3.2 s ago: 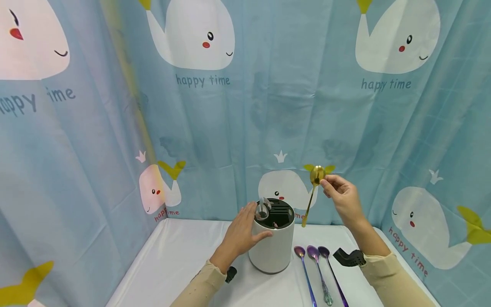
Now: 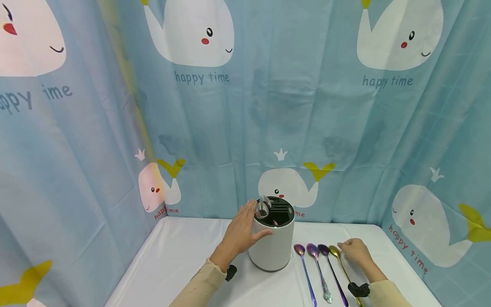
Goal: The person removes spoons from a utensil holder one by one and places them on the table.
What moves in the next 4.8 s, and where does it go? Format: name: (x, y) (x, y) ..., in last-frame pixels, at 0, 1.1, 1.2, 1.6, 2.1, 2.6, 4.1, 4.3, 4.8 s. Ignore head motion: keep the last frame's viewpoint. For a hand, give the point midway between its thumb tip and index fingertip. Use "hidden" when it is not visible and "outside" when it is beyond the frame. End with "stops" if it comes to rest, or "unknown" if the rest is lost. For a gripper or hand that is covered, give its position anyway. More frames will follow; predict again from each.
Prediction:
pink-handled spoon: (269, 207) (269, 207) (269, 207) (269, 207) (269, 207) (269, 208) (286, 196) (287, 194) (296, 195)
right hand: (338, 250) (286, 204) (283, 203) (272, 202) (267, 206) (266, 209) (284, 189) (287, 186) (295, 185)

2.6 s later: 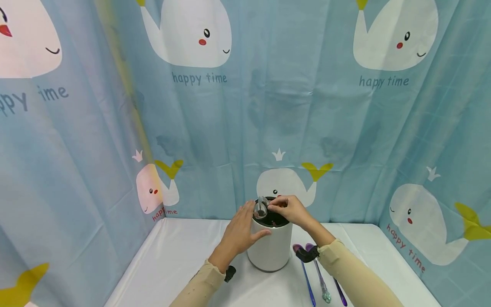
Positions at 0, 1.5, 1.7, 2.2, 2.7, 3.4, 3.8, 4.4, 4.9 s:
pink-handled spoon: (267, 208) (284, 197) (286, 194) (294, 195) (306, 204) (329, 230) (338, 241) (344, 250) (350, 260)
right hand: (264, 209) (283, 189) (285, 186) (293, 185) (305, 194) (324, 216) (331, 226) (336, 234) (344, 247)

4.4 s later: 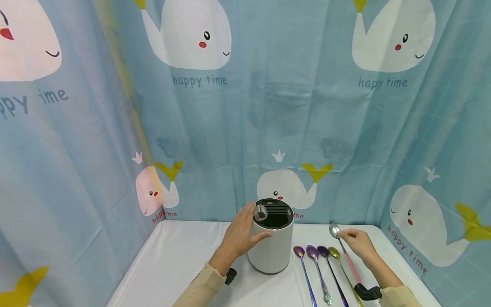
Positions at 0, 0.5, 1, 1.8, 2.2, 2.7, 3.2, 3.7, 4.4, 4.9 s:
pink-handled spoon: (344, 251) (350, 262) (353, 270) (349, 263) (350, 259) stops
right hand: (337, 236) (345, 249) (345, 257) (349, 258) (344, 243) (314, 218) (290, 212) (277, 215) (262, 220) (263, 220)

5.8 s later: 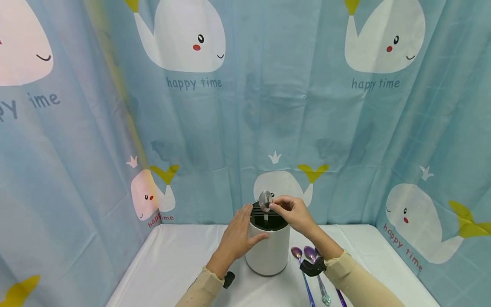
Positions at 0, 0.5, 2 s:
black-handled spoon: (266, 210) (271, 204) (316, 216)
right hand: (266, 208) (273, 199) (318, 202)

